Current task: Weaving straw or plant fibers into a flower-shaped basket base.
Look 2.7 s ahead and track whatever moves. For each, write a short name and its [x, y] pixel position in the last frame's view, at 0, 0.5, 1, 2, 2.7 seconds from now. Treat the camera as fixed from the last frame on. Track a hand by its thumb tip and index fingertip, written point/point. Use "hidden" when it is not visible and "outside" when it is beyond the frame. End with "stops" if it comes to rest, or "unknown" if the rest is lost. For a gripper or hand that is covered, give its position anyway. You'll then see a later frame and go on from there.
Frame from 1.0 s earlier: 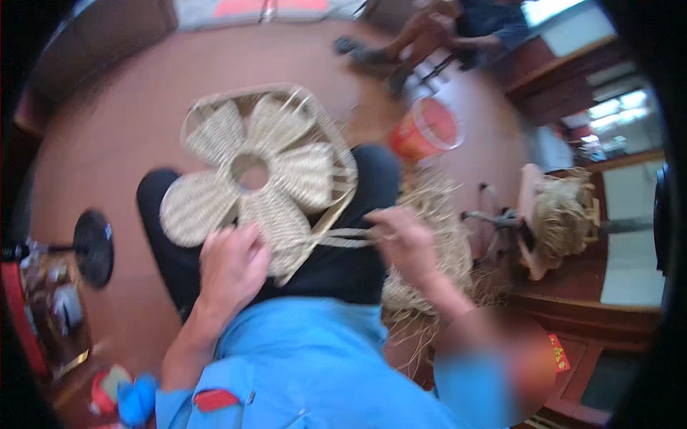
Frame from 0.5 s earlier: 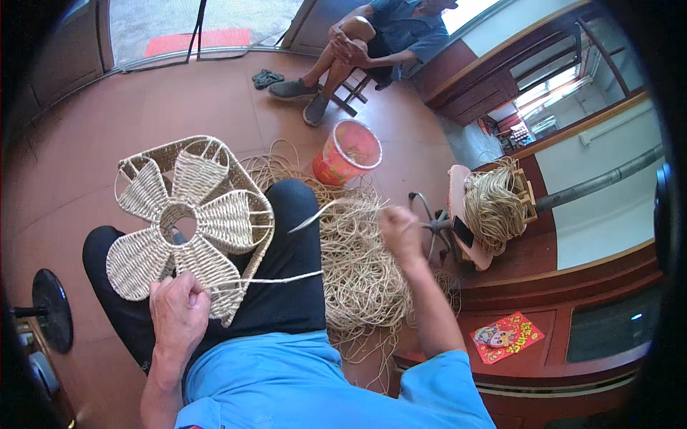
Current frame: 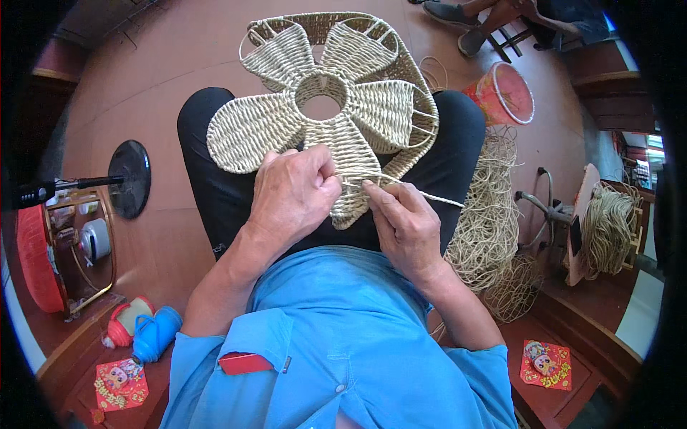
straw weaving strand: [413, 191] [408, 188] [407, 187] [404, 197] [395, 193]
left hand: [331, 179]/[322, 177] [359, 171]/[354, 166] [340, 186]/[339, 159] [333, 186]/[321, 158] [283, 192]/[295, 174]
right hand: [377, 206]/[370, 185] [358, 211]/[357, 189] [361, 203]/[360, 192] [359, 205]/[363, 195] [329, 211]/[331, 198]

